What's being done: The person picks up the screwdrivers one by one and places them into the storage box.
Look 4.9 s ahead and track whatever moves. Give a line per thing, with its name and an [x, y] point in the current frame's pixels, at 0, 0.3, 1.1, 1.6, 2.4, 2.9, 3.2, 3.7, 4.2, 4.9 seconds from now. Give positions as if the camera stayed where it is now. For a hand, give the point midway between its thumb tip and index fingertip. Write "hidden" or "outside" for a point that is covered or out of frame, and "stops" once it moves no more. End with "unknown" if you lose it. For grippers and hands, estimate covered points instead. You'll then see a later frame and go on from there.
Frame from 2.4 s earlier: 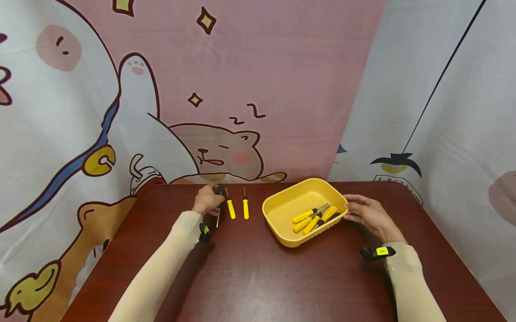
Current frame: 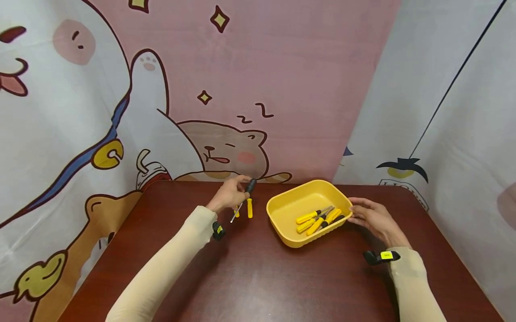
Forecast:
black and green screwdriver: [244, 198] [251, 197] [266, 196] [274, 193] [288, 190] [296, 194] [300, 198] [306, 204] [309, 206] [314, 207]
left hand: [257, 188] [263, 189] [279, 188] [289, 186] [305, 186] [314, 190] [318, 194] [323, 202] [325, 204] [329, 203]

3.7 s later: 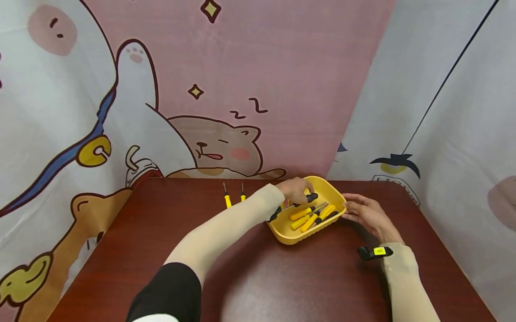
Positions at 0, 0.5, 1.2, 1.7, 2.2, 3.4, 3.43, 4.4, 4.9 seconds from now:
left hand: [318, 199] [319, 200] [323, 200] [324, 200] [324, 200] [328, 196] [329, 196] [325, 190] [310, 182]

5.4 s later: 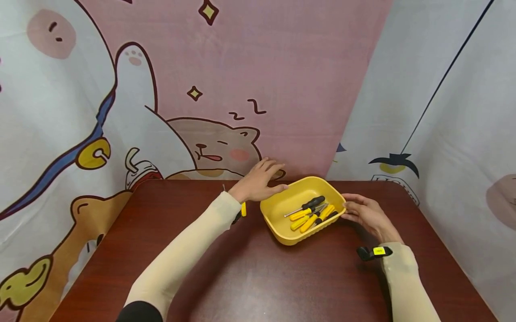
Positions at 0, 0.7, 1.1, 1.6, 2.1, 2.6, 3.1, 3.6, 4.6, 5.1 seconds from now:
yellow-handled screwdriver: [224, 188] [224, 188] [224, 188] [224, 188] [224, 188] [224, 188] [228, 203] stops
left hand: [292, 177] [267, 174] [252, 177] [242, 184] [235, 192] [233, 194] [235, 200] [235, 200] [232, 197] [236, 194]

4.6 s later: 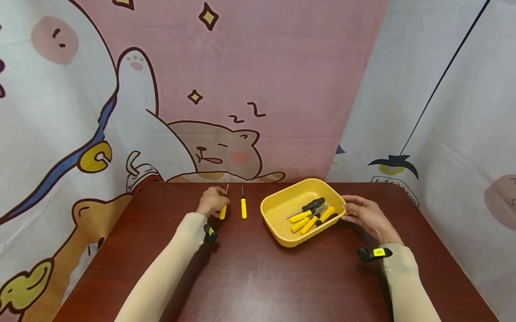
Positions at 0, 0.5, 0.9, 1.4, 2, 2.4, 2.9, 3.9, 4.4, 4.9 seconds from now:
yellow-handled screwdriver: [225, 203] [228, 202] [230, 200] [235, 196] [240, 195] [245, 193] [253, 191] [268, 192] [277, 193] [286, 193]
left hand: [232, 199] [237, 196] [239, 195] [244, 192] [249, 191] [254, 189] [262, 188] [279, 190] [288, 191] [297, 193]

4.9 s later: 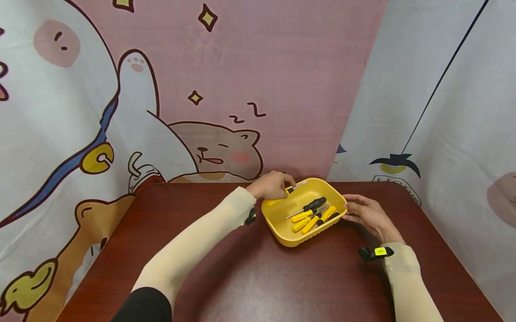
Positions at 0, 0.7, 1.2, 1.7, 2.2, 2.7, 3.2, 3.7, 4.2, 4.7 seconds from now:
yellow-handled screwdriver: [286, 192] [297, 195] [300, 198] [300, 203] [300, 205] stops
left hand: [297, 192] [308, 195] [311, 198] [311, 203] [312, 205] [311, 205] [311, 205] [316, 203] [320, 196] [311, 184]

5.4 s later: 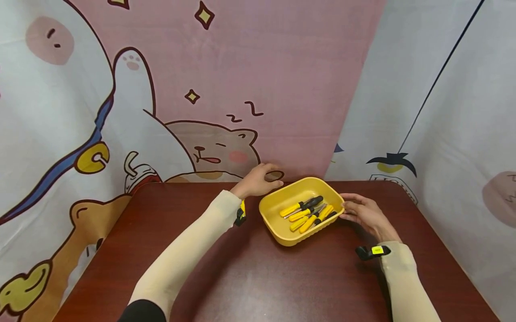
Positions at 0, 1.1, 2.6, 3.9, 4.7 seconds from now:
yellow-handled screwdriver: [243, 206] [243, 206] [241, 204] [245, 195] [255, 189]
left hand: [287, 177] [254, 191] [249, 197] [254, 189] [267, 182]

